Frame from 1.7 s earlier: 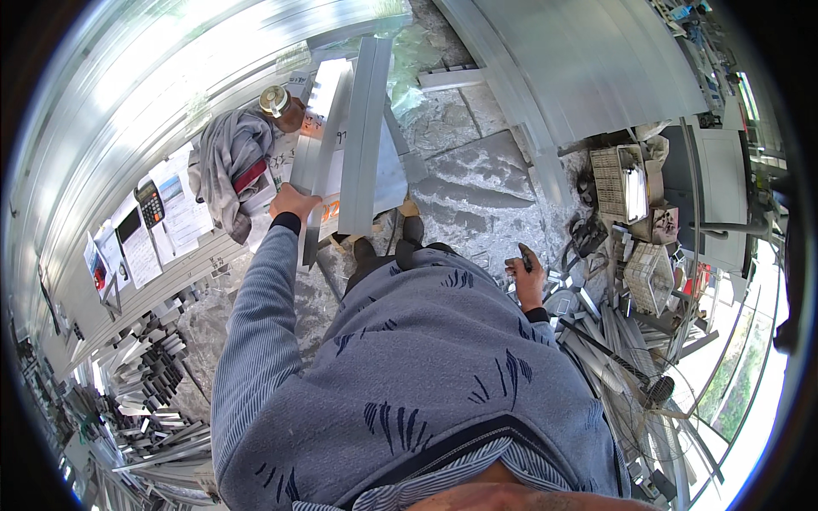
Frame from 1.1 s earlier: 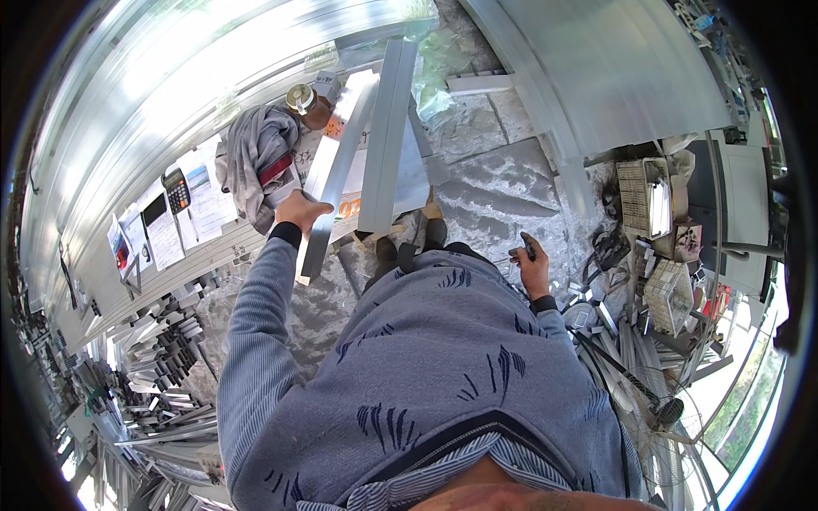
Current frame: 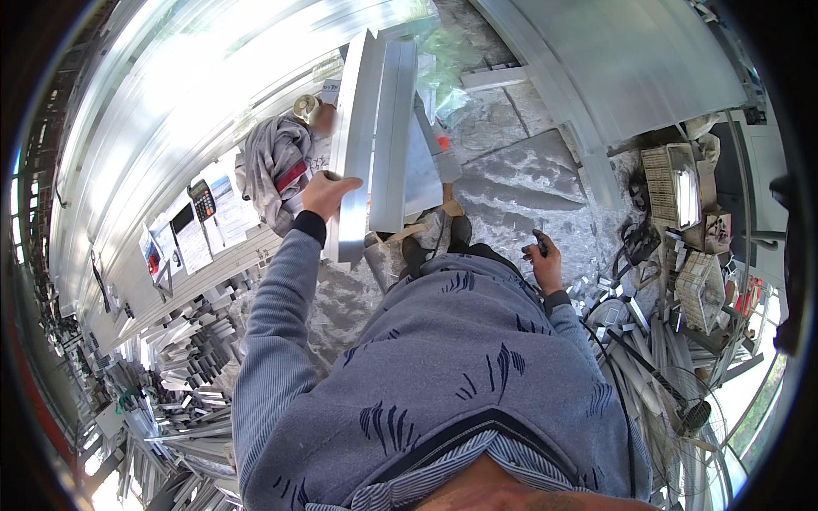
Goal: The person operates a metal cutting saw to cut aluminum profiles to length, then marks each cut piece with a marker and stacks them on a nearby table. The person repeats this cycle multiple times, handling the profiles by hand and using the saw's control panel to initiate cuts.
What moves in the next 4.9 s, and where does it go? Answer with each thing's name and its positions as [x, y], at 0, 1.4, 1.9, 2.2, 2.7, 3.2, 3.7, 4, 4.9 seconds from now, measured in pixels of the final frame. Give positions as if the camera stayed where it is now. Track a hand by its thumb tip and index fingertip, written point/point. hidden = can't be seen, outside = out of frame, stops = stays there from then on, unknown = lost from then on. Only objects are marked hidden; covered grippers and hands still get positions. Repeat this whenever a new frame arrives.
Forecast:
aluminum profile with handwritten numbers: [354, 138] [391, 120] [391, 114] [374, 107] [329, 165] [340, 223] [339, 243] [343, 220] [389, 113]
black marker pen: [541, 243] [553, 222] [550, 235] [526, 203] [393, 176] [399, 224] [482, 121] [530, 66] [556, 94]
left hand: [359, 182]/[343, 190] [405, 159]/[364, 153] [404, 147]/[366, 141] [388, 137]/[364, 136] [366, 187]/[353, 178] [302, 233]/[290, 209] [291, 235]/[277, 211] [309, 262]/[284, 231] [403, 148]/[372, 151]
right hand: [532, 247]/[533, 232] [544, 226]/[544, 211] [539, 238]/[541, 222] [509, 209]/[512, 190] [380, 211]/[376, 168] [391, 256]/[388, 222] [386, 265]/[386, 233] [515, 78]/[510, 59] [546, 96]/[541, 89]

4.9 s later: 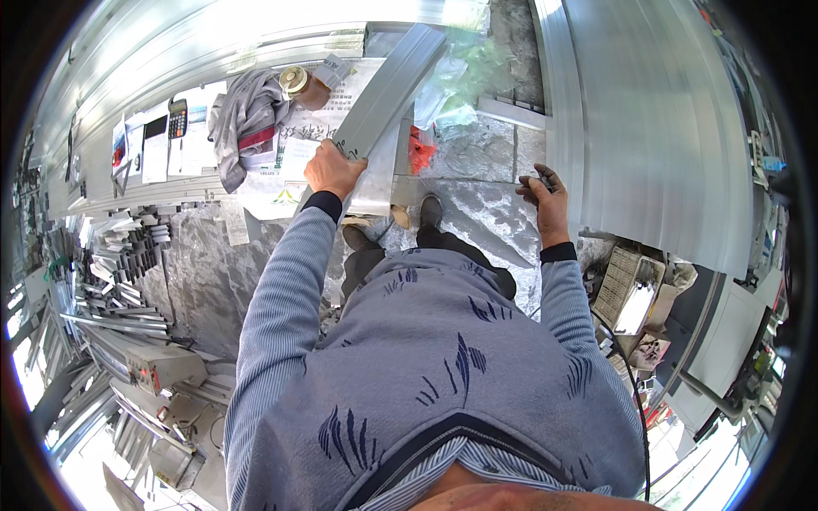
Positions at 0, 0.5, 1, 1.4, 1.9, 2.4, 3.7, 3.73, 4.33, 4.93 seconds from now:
aluminum profile with handwritten numbers: [367, 121] [360, 133] [358, 139] [353, 145] [353, 142] [361, 134] stops
black marker pen: [546, 180] [523, 177] [501, 174] [511, 208] [482, 144] [410, 92] [382, 102] stops
left hand: [363, 163]/[334, 153] [366, 163]/[333, 150] [344, 189]/[318, 176] [354, 182]/[321, 172] [364, 168]/[326, 147] [362, 162]/[331, 150] [367, 160]/[329, 150] stops
right hand: [532, 178]/[534, 166] [508, 179]/[509, 162] [488, 179]/[483, 163] [501, 214]/[497, 195] [474, 149]/[463, 136] [403, 98]/[396, 96] [375, 109]/[372, 105] stops

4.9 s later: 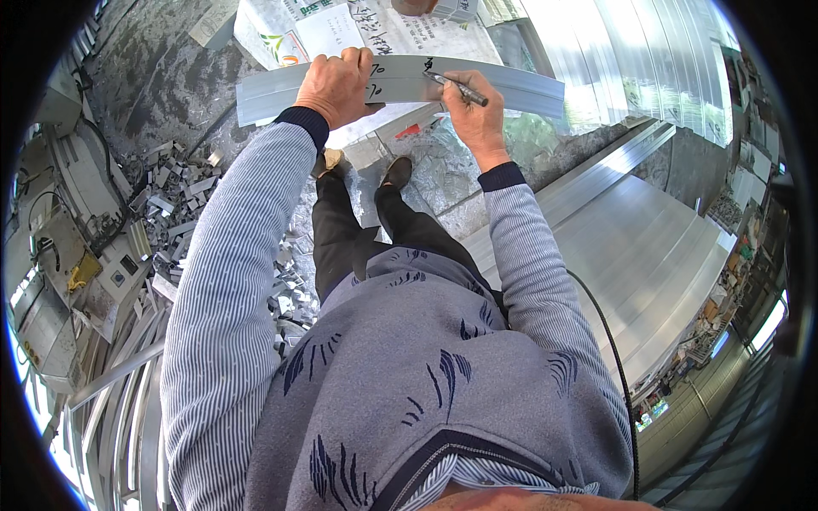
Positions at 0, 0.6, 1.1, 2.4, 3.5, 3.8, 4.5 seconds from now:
black marker pen: [459, 88] [478, 90] [474, 84] [492, 88] [507, 73] stops
right hand: [448, 85]/[448, 80] [464, 83]/[463, 80] [461, 82]/[461, 75] [478, 81]/[478, 77] [497, 67]/[493, 55] stops

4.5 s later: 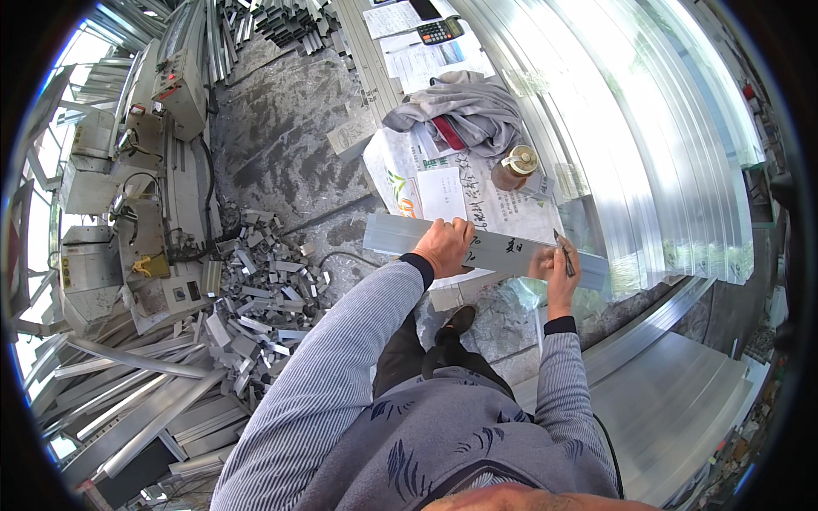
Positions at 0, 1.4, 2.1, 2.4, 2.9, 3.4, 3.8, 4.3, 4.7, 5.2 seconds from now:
black marker pen: [565, 255] [572, 273] [550, 266] stops
right hand: [561, 249]/[558, 237] [559, 261]/[557, 259] [538, 259]/[542, 255] stops

